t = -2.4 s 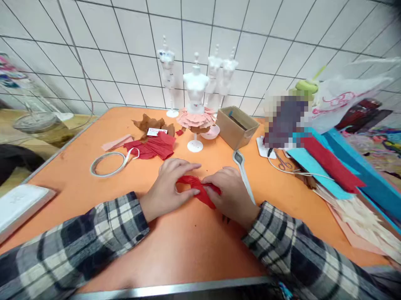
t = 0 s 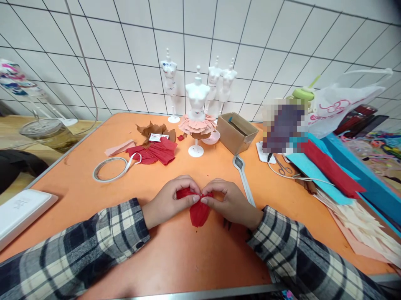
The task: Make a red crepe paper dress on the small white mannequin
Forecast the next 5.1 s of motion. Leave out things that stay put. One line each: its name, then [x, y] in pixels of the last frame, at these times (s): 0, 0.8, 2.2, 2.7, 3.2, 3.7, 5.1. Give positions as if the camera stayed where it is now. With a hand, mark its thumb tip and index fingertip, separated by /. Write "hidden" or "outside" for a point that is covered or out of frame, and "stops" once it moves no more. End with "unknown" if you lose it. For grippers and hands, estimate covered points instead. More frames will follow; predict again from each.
pleated red crepe paper piece: [198, 209] [199, 204] [199, 204] [197, 210] [196, 207] [198, 200] [204, 203]
left hand: [200, 196]/[199, 198] [198, 192]/[198, 194] [198, 189]/[199, 191] [195, 194]/[197, 197] [198, 194]/[199, 192] [196, 189]/[197, 191] [200, 190]/[201, 191]
right hand: [201, 199]/[202, 199] [205, 193]/[204, 193] [204, 194]/[202, 194] [203, 197]/[201, 198] [204, 195]/[202, 192] [207, 190]/[204, 179] [207, 194]/[204, 187]

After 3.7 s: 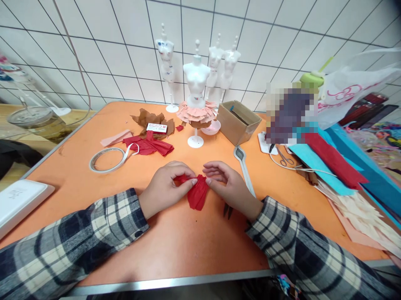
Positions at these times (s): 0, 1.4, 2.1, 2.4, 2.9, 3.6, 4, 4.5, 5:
pleated red crepe paper piece: [197, 191] [203, 194] [200, 198] [201, 195] [205, 194] [205, 193] [204, 195] [203, 198] [205, 190]
left hand: [195, 180]/[196, 182] [199, 180]/[200, 182] [197, 184]/[198, 185] [196, 183]/[197, 184] [198, 183]/[202, 182] [198, 180]/[200, 181] [199, 182]/[201, 184] stops
right hand: [206, 180]/[204, 169] [207, 184]/[204, 177] [204, 187]/[203, 178] [201, 187]/[201, 170] [207, 183]/[206, 186] [205, 182]/[206, 183] [205, 182]/[205, 182] [206, 185]/[210, 187] [205, 187]/[198, 177]

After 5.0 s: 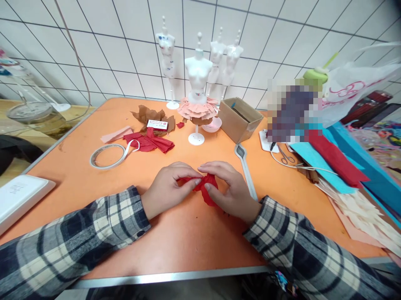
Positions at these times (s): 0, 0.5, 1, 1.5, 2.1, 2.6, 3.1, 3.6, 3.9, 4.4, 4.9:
left hand: [199, 179]/[204, 181] [203, 182]/[205, 179] [199, 178]/[199, 180] [200, 178]/[200, 176] [199, 178]/[200, 175] [201, 177]/[199, 178] [200, 178]/[202, 179] [199, 180]/[204, 180] [200, 180]/[204, 181] [202, 180]/[204, 181] [200, 175]/[201, 167]
right hand: [206, 184]/[198, 174] [208, 179]/[207, 183] [210, 182]/[203, 167] [207, 180]/[204, 179] [208, 180]/[208, 182] [208, 177]/[205, 176] [206, 178]/[206, 180] stops

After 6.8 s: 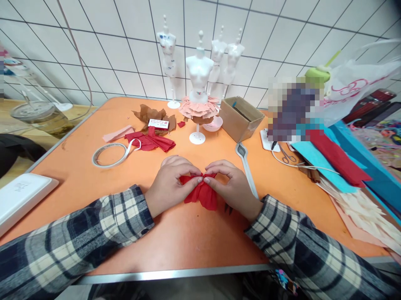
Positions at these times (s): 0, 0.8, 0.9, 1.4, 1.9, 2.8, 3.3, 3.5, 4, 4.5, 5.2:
right hand: [205, 177]/[205, 177] [207, 179]/[203, 175] [207, 179]/[202, 175] [206, 180]/[202, 166] [206, 179]/[208, 178] [209, 177]/[208, 177] [208, 178]/[205, 178] [209, 178]/[207, 179] stops

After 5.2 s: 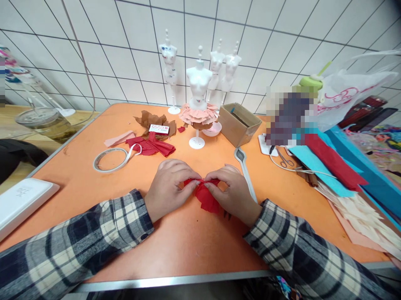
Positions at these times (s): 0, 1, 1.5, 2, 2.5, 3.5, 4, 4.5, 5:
pleated red crepe paper piece: [206, 196] [208, 198] [206, 202] [204, 190] [206, 197] [197, 189] [193, 175] [194, 181] [200, 184]
left hand: [196, 180]/[199, 180] [196, 184]/[200, 185] [200, 187]/[200, 189] [201, 184]/[202, 182] [196, 184]/[200, 185] [207, 188]/[205, 173] [198, 171]/[194, 155] [202, 176]/[190, 178] [195, 169]/[190, 150]
right hand: [207, 182]/[206, 185] [207, 184]/[206, 184] [205, 187]/[205, 189] [213, 186]/[207, 191] [207, 186]/[207, 188] [208, 182]/[204, 171] [203, 184]/[209, 160] [206, 183]/[210, 179] [210, 178]/[209, 178]

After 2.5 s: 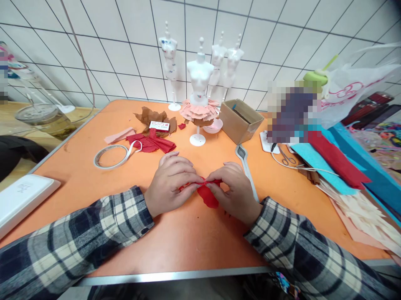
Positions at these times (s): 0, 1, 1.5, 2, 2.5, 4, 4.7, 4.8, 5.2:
pleated red crepe paper piece: [207, 193] [198, 186] [193, 172] [195, 178] [201, 181] [198, 194] [198, 193] [196, 194] [197, 198]
left hand: [197, 181]/[201, 182] [208, 184]/[206, 170] [199, 168]/[195, 152] [203, 173]/[191, 175] [195, 165]/[191, 147] [198, 180]/[205, 176] [201, 180]/[203, 179] [202, 180]/[202, 179] [202, 186]/[202, 188]
right hand: [208, 182]/[208, 184] [209, 179]/[205, 168] [204, 181]/[209, 156] [207, 180]/[210, 176] [211, 175]/[210, 175] [205, 181]/[203, 183] [206, 180]/[205, 183] [207, 180]/[206, 183] [203, 186]/[204, 188]

